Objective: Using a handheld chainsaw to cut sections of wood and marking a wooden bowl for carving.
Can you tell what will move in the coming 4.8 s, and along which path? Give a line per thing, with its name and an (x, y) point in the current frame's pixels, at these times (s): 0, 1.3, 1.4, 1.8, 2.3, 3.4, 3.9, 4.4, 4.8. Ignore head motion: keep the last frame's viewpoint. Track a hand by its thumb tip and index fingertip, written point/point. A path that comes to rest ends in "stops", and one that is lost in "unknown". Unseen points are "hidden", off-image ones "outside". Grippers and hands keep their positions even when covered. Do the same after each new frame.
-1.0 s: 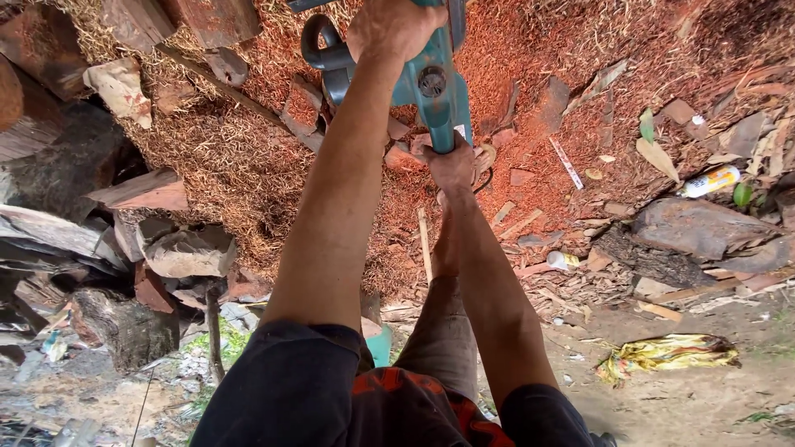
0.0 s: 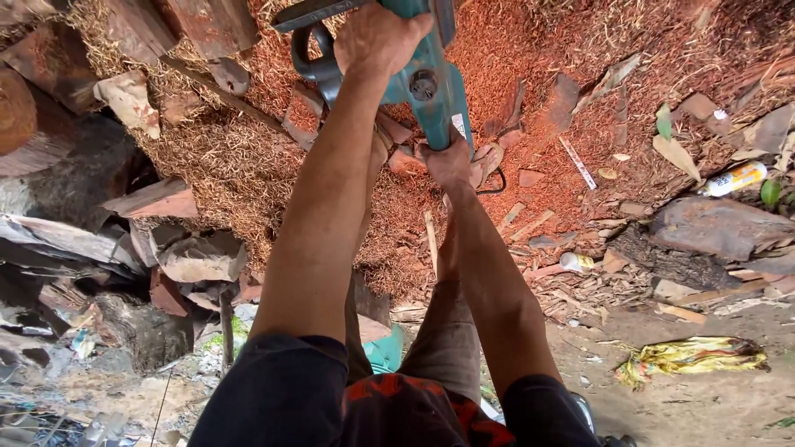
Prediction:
left hand: (427, 22)/(393, 20) (431, 9)/(397, 36) (430, 7)/(399, 37) (432, 12)/(393, 29) (434, 16)/(391, 22) (432, 3)/(402, 15) (431, 4)/(399, 21) (433, 11)/(401, 25) (431, 13)/(398, 26)

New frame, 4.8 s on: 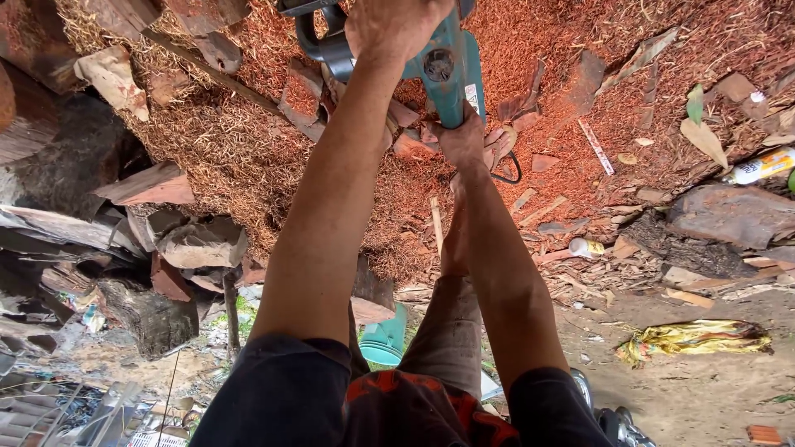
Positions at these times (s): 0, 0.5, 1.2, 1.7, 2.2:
teal chainsaw: (437, 53) (435, 49) (444, 64) (458, 151) (468, 180)
left hand: outside/(413, 4) outside/(409, 21) (457, 4)/(420, 21) (480, 129)/(438, 126) (487, 154)/(436, 160)
right hand: (428, 125)/(444, 104) (424, 118)/(441, 93) (432, 141)/(456, 126) (447, 221)/(468, 209) (454, 267)/(482, 251)

